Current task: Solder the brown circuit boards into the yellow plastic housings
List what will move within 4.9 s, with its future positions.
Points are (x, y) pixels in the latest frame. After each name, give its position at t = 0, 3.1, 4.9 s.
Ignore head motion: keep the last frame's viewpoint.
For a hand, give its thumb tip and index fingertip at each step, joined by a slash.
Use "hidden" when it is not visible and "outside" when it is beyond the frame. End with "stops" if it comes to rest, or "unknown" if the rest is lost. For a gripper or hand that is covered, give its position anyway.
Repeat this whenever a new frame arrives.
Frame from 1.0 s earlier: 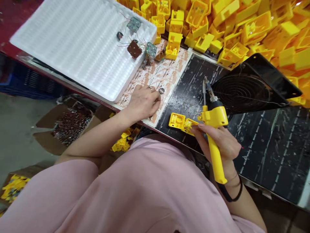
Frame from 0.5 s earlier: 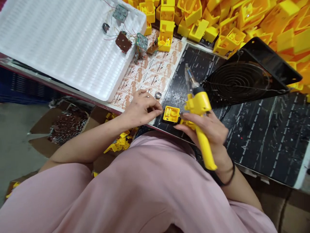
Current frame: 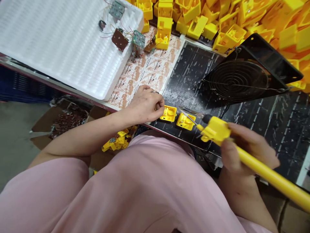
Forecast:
yellow soldering gun: hidden (229, 115) (209, 148)
left hand: (163, 107)/(161, 110) (170, 118)/(176, 103) (166, 112)/(163, 114)

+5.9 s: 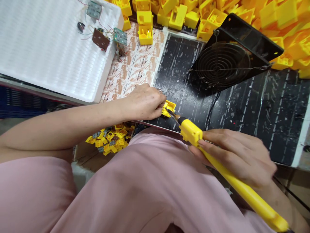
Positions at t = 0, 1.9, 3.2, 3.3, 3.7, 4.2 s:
yellow plastic housing: (145, 35) (145, 35) (145, 35) (145, 35) (157, 65) (172, 102)
left hand: (158, 106)/(155, 108) (160, 101)/(160, 104) unknown

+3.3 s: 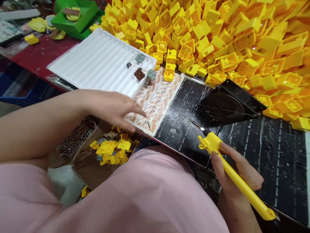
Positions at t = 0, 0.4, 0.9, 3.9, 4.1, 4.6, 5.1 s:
yellow soldering gun: (212, 143) (212, 140) hidden (197, 124) (204, 129) (210, 132) (192, 120)
yellow plastic housing: (169, 76) (174, 96) (181, 126) (160, 112) stops
yellow plastic housing: (170, 67) hidden hidden (192, 139) (193, 139) (193, 139) hidden
yellow plastic housing: hidden hidden hidden (129, 149) (163, 141) (179, 134) (178, 131)
left hand: (155, 114)/(160, 91) (172, 72)/(176, 59) (171, 126)/(188, 113) (134, 144)/(138, 139) (153, 140)/(164, 131) (172, 131)/(183, 127) (159, 117)/(163, 104)

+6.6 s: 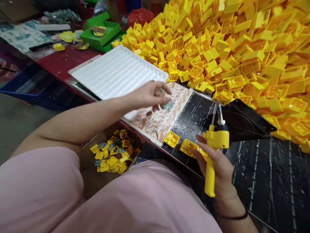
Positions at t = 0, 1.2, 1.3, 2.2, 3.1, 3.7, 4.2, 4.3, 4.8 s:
yellow soldering gun: (217, 139) (221, 149) (215, 147) (197, 134) (213, 158) (195, 155) (198, 155) (201, 156) (207, 155)
brown and green circuit board: (167, 104) (182, 155) (180, 156) hidden hidden hidden hidden hidden (160, 138)
left hand: (170, 98)/(168, 95) (183, 151)/(181, 146) (186, 156)/(183, 148) (165, 132)/(161, 132) (168, 132)/(166, 133) stops
right hand: (193, 148)/(195, 142) (190, 158)/(200, 160) (187, 157)/(195, 159) (175, 151)/(179, 137) (217, 164)/(226, 151) (194, 162)/(201, 167) (199, 166)/(202, 167) (200, 166)/(206, 167) (205, 164)/(218, 152)

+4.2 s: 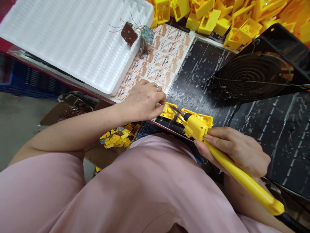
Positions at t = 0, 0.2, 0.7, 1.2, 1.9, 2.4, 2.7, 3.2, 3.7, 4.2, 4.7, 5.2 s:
yellow soldering gun: (197, 127) (201, 128) (210, 126) (201, 134) (205, 132) (209, 131) (194, 132) (205, 134) (211, 119) (215, 107) (224, 100) (266, 114)
yellow plastic housing: (169, 111) (169, 111) (169, 111) (169, 111) (169, 111) (169, 111) (169, 111) (169, 111) (167, 110) (162, 91) stops
yellow plastic housing: (206, 121) (206, 121) (206, 121) (206, 121) (206, 121) (206, 121) (206, 121) (206, 121) (202, 123) (200, 124) (201, 121) hidden
brown and green circuit board: hidden hidden (152, 112) hidden hidden hidden hidden hidden hidden (146, 100) stops
brown and green circuit board: (148, 35) (148, 35) (148, 35) (148, 35) (148, 35) (148, 35) (148, 35) (148, 35) (148, 35) (159, 43) (176, 55) (201, 128)
white ribbed plastic tray: (78, 36) (78, 36) (78, 36) (78, 36) (78, 36) (78, 36) (78, 36) (78, 36) (78, 36) (72, 28) (93, 38) (99, 41)
left hand: (162, 104)/(159, 105) (162, 104)/(159, 105) (160, 102)/(160, 103) (158, 110)/(156, 113) (158, 110)/(155, 112) (158, 110)/(156, 112) (159, 110)/(156, 112) (159, 110)/(156, 112) (165, 114)/(174, 99) (148, 35)/(149, 30) (179, 50)/(176, 46) (190, 122)/(202, 98)
right hand: (198, 140)/(202, 141) (199, 139)/(207, 141) (206, 136)/(227, 122) (204, 148)/(210, 138) unknown

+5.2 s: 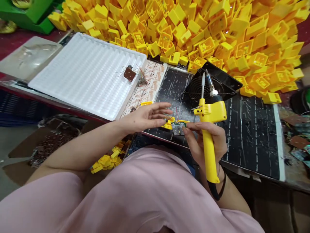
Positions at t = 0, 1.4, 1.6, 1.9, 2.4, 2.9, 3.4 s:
yellow soldering gun: (212, 112) (200, 118) (205, 127) (231, 134) (199, 137) (193, 137) (206, 135)
left hand: (170, 125)/(176, 107) (165, 122)/(162, 120) (160, 121)/(160, 123) (161, 122)/(160, 123) (163, 121)/(160, 122) stops
right hand: (183, 130)/(194, 126) (181, 137)/(185, 128) (212, 138)/(223, 118) (253, 138)/(238, 126) (204, 149)/(204, 147) (195, 147)/(202, 147) (213, 146)/(212, 146)

